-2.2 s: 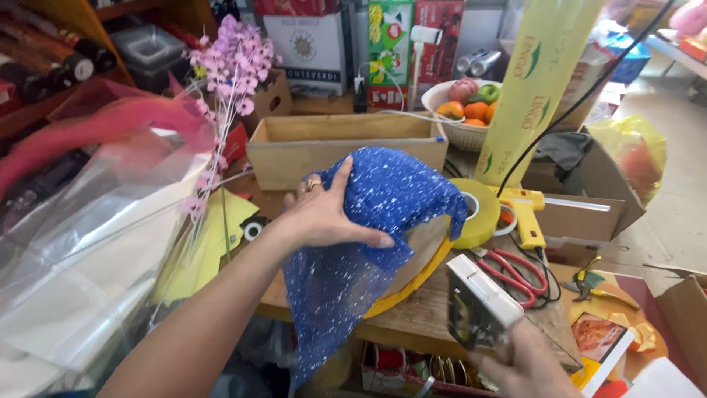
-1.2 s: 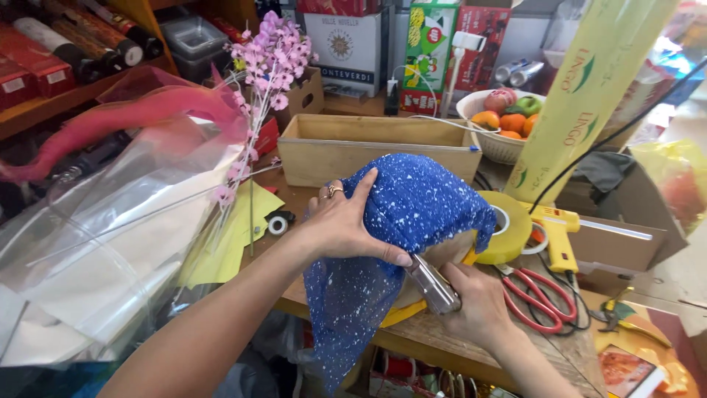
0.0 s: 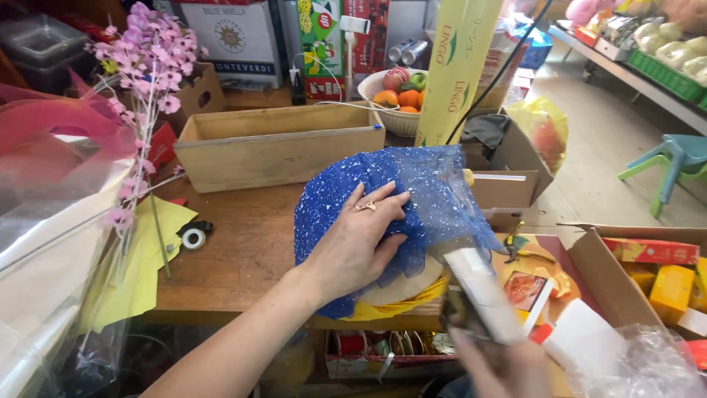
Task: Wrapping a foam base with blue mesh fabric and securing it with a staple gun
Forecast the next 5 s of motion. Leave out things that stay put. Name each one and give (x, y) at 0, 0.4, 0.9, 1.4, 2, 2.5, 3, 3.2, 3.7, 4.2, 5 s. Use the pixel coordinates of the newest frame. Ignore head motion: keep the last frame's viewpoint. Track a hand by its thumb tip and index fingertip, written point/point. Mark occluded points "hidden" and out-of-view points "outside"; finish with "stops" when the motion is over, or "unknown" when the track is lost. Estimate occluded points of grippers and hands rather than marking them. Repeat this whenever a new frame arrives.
blue speckled mesh fabric: (395, 205) (380, 198) (381, 187) (331, 186) (314, 178) (314, 197) (308, 217) (310, 222) (311, 202) (307, 210) (315, 233)
round yellow-wrapped base: (381, 249) (369, 241) (369, 227) (327, 205) (304, 224) stops
metal staple gun: (477, 298) (426, 284) (407, 278) (448, 274) (437, 287) stops
left hand: (400, 238)/(403, 222) (381, 248)/(412, 212) (352, 230)/(390, 189) (267, 163)/(307, 149) (277, 187)/(266, 201) (281, 252)/(287, 253) (261, 242)/(229, 206) (264, 253)/(242, 209) (268, 236)/(264, 201) (255, 228)/(253, 225) (256, 248)/(257, 249)
right hand: (453, 335)/(475, 288) (415, 310)/(428, 301) (394, 295)/(410, 290) (441, 297)/(456, 263) (381, 188)/(378, 190) (383, 223)/(382, 214) (374, 231)/(387, 194) (374, 246)/(387, 202) (374, 230)/(379, 191) (378, 225)/(375, 217) (387, 241)/(387, 243)

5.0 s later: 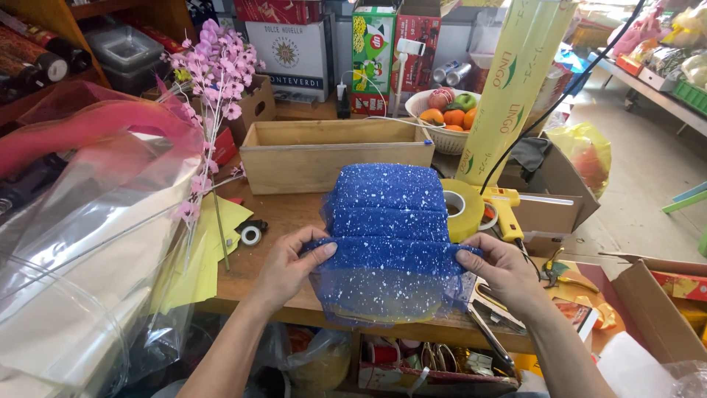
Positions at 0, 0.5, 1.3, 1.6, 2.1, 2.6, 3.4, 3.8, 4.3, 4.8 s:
blue speckled mesh fabric: (389, 238) (389, 229) (390, 215) (404, 210) (411, 202) stops
round yellow-wrapped base: (387, 245) (387, 245) (387, 245) (403, 236) (411, 232) stops
metal staple gun: (492, 315) (492, 315) (492, 315) (492, 315) (492, 315) (482, 300) (409, 273) (422, 262) (413, 261) (427, 252)
left hand: (337, 247)/(336, 248) (337, 236)/(331, 227) (365, 206)/(343, 212) (418, 230)/(353, 176) (428, 234)/(361, 161) (428, 232)/(362, 162) (426, 233)/(361, 164) (430, 240)/(362, 168) (424, 241)/(363, 167) (420, 240)/(361, 167)
right hand: (456, 251)/(454, 254) (445, 239)/(442, 236) (437, 229)/(436, 228) (413, 241)/(418, 231) (408, 228)/(417, 227) (459, 334)/(488, 289) (453, 294)/(446, 268) (444, 276)/(442, 253) (420, 276)/(424, 262) (432, 265)/(433, 251)

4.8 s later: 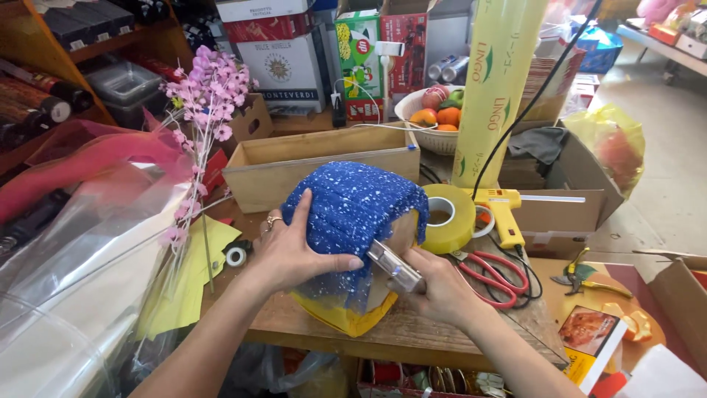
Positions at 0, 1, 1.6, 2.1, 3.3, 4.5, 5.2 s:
blue speckled mesh fabric: (351, 216) (387, 212) (369, 218) (352, 212) (354, 210) (356, 208) (350, 212)
round yellow-wrapped base: (353, 250) (390, 253) (382, 252) (367, 250) (368, 248) stops
metal staple gun: (395, 266) (581, 335) (523, 299) (468, 320) (468, 320) (468, 320) (478, 300)
left hand: (357, 262)/(304, 186) (377, 254)/(386, 231) (373, 249)/(400, 229) (349, 254)/(373, 219) (350, 245)/(364, 218) (358, 240)/(360, 213) (347, 245)/(350, 214)
right hand: (390, 284)/(391, 268) (567, 338)/(564, 325) (501, 313)/(524, 328) (403, 239)/(399, 203) (374, 253)/(362, 237) (423, 234)/(428, 221) (478, 323)/(494, 309)

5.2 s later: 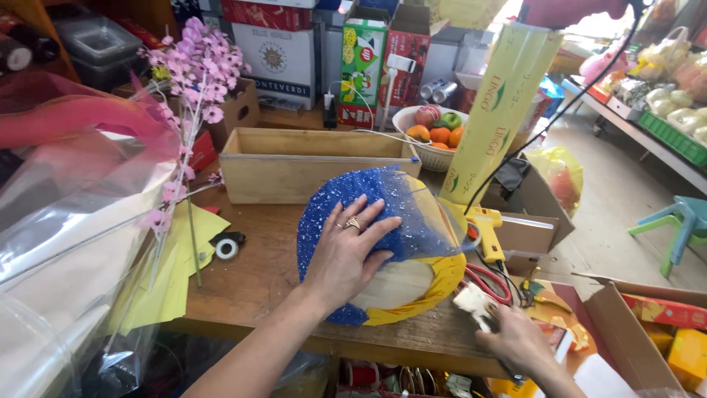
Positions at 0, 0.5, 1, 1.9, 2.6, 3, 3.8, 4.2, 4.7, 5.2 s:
blue speckled mesh fabric: (373, 219) (374, 217) (372, 214) (369, 234) (352, 289) (351, 306) (342, 305) (335, 316) (325, 315) (269, 287)
round yellow-wrapped base: (381, 252) (382, 256) (382, 252) (388, 246) (353, 251) (349, 265) (350, 266) (349, 268) (339, 266) (284, 245)
metal staple gun: (486, 313) (416, 292) (404, 287) (464, 305) (488, 322) stops
left hand: (389, 252)/(399, 222) (387, 256)/(402, 224) (369, 266)/(401, 225) (272, 215)/(281, 239) (322, 297)/(281, 246) (231, 268)/(237, 255) (257, 258)/(281, 262) (356, 279)/(339, 239) (388, 295)/(376, 260) (312, 259)/(313, 234)
right hand: (480, 334)/(492, 322) (413, 326)/(424, 313) (398, 308)/(410, 299) (466, 309)/(476, 291) (442, 231)/(419, 236) (445, 260)/(430, 258) (436, 280)/(419, 268) (425, 328)/(423, 314) (419, 305)/(416, 294) (363, 268)/(341, 276)

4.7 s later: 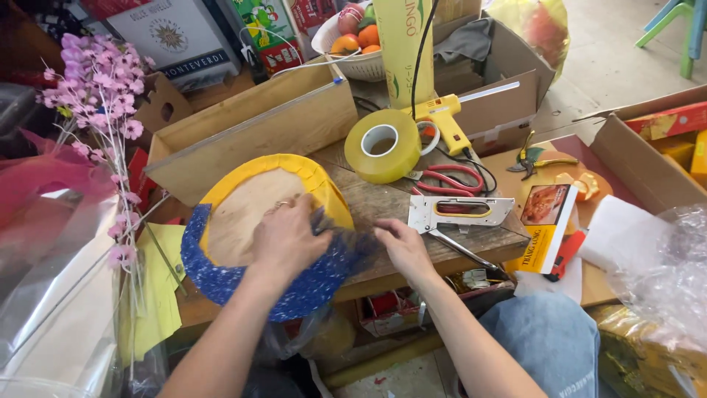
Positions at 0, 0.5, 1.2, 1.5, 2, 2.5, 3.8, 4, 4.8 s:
blue speckled mesh fabric: (293, 276) (229, 275) (273, 266) (279, 272) (279, 276) (283, 267) (279, 277) (276, 283) (277, 302)
round yellow-wrapped base: (268, 232) (212, 234) (242, 257) (247, 263) (247, 263) (247, 263) (258, 240) (261, 245) (263, 249)
metal staple gun: (458, 216) (458, 216) (458, 216) (458, 216) (458, 216) (458, 216) (445, 216) (453, 212) (375, 234)
left hand: (330, 238)/(309, 209) (236, 238)/(229, 213) (188, 231)/(176, 207) (191, 246)/(182, 214) (197, 247)/(186, 221) (171, 250)/(169, 238) (292, 249)/(290, 215) (292, 256)/(289, 223) (299, 279)/(292, 245)
right hand: (375, 232)/(372, 221) (307, 220)/(299, 233) (275, 193)/(272, 159) (298, 217)/(291, 181) (308, 206)/(306, 209) (329, 201)/(318, 202) (464, 252)/(440, 216) (468, 232)/(457, 208) (366, 262)/(369, 247)

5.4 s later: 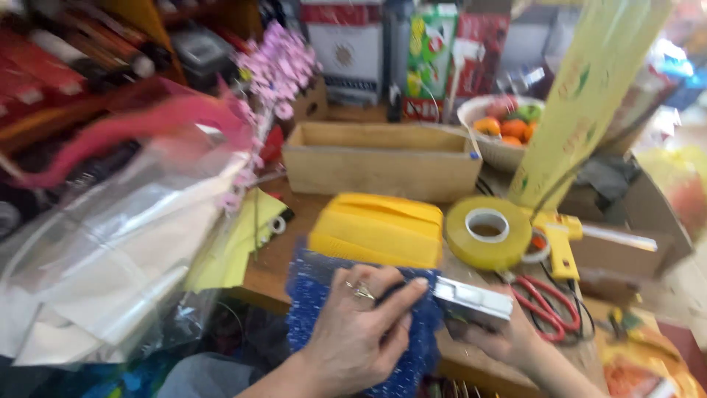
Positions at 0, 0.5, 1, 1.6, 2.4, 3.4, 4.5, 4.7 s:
blue speckled mesh fabric: (359, 315) (370, 288) (410, 274) (404, 254) (411, 248) (421, 251) (411, 242) (406, 238)
round yellow-wrapped base: (370, 271) (381, 265) (405, 269) (384, 260) (387, 260) (389, 262) (382, 257) (380, 254)
metal staple gun: (473, 304) hidden hidden (451, 266) (337, 365) (367, 388) (321, 306) (315, 294)
left hand: (408, 312)/(422, 282) (340, 216)/(354, 200) (357, 209)/(368, 188) (346, 258)/(365, 245) (354, 274)/(359, 265) (376, 259)/(367, 258) (366, 254)/(376, 243) (368, 253)/(377, 243)

